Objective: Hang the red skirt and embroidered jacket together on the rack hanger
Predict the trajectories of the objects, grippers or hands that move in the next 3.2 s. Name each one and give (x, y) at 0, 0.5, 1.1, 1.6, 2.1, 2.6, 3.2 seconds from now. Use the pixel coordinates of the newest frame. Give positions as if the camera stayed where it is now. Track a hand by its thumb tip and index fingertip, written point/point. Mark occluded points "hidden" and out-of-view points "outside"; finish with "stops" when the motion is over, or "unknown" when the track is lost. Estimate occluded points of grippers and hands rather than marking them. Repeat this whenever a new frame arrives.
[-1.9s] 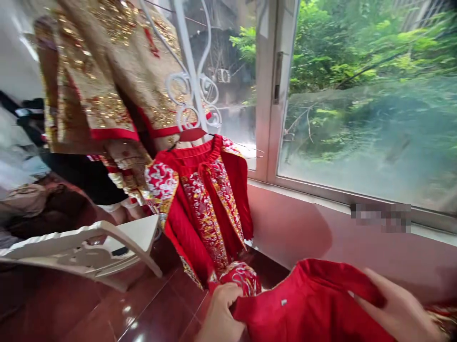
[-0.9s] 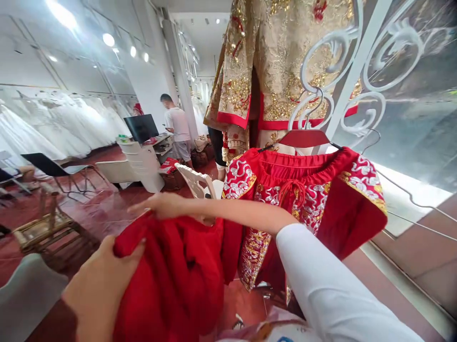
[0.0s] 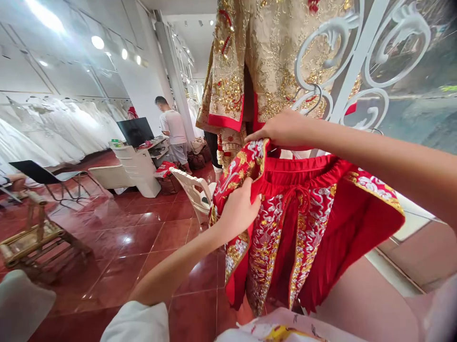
red embroidered jacket: (236, 195) (243, 222) (243, 222) (239, 229) (229, 224) (227, 214) (231, 207)
left hand: (259, 195)/(255, 185) (231, 200)/(218, 185) (243, 189)/(229, 177) (267, 167)/(265, 163) (275, 155)/(269, 153) (281, 153)/(276, 150) (287, 155)/(278, 146)
right hand: (259, 138)/(249, 137) (267, 144)/(252, 147) (270, 146)/(250, 148) (279, 143)/(265, 136) unknown

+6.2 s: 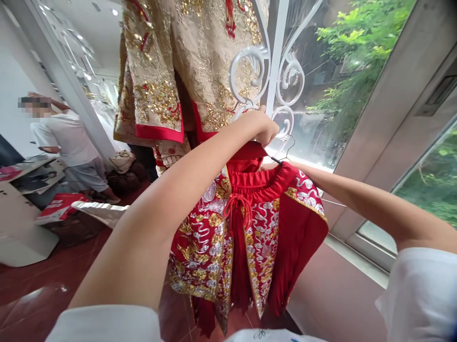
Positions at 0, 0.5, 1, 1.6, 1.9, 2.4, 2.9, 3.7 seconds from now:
red embroidered jacket: hidden (203, 235) (209, 225) (210, 225) (212, 225) (202, 222) (212, 222) (220, 224)

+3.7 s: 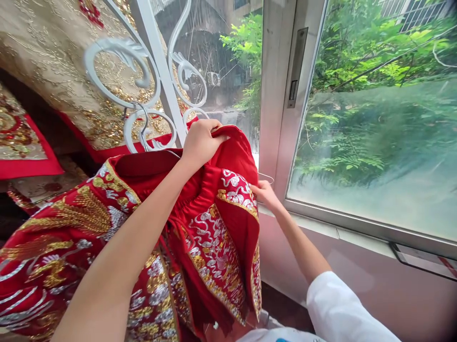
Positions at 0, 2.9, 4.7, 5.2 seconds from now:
red embroidered jacket: (150, 261) (149, 267) (132, 298) (126, 326)
left hand: (227, 134)/(225, 135) (225, 194)/(227, 188) outside outside
right hand: (250, 184)/(251, 190) (236, 174)/(228, 166) unknown

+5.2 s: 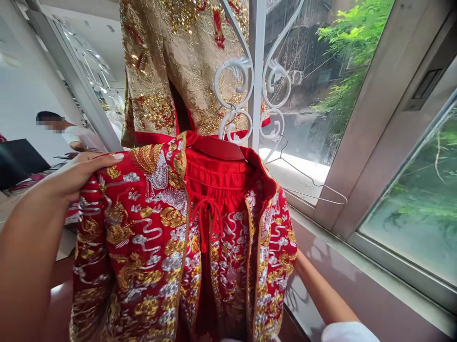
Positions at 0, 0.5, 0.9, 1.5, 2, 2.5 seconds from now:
red embroidered jacket: (189, 252) (224, 246) (237, 224) (231, 224) (237, 231) (243, 224)
left hand: (126, 163)/(122, 165) (163, 173)/(156, 185) (177, 179)/(177, 179) (194, 180)/(176, 170) (204, 176)/(200, 172) (205, 178)/(198, 169)
right hand: (272, 228)/(267, 225) (354, 212)/(351, 221) (332, 194)/(325, 209) (295, 172)/(287, 175) (271, 172)/(271, 169) unknown

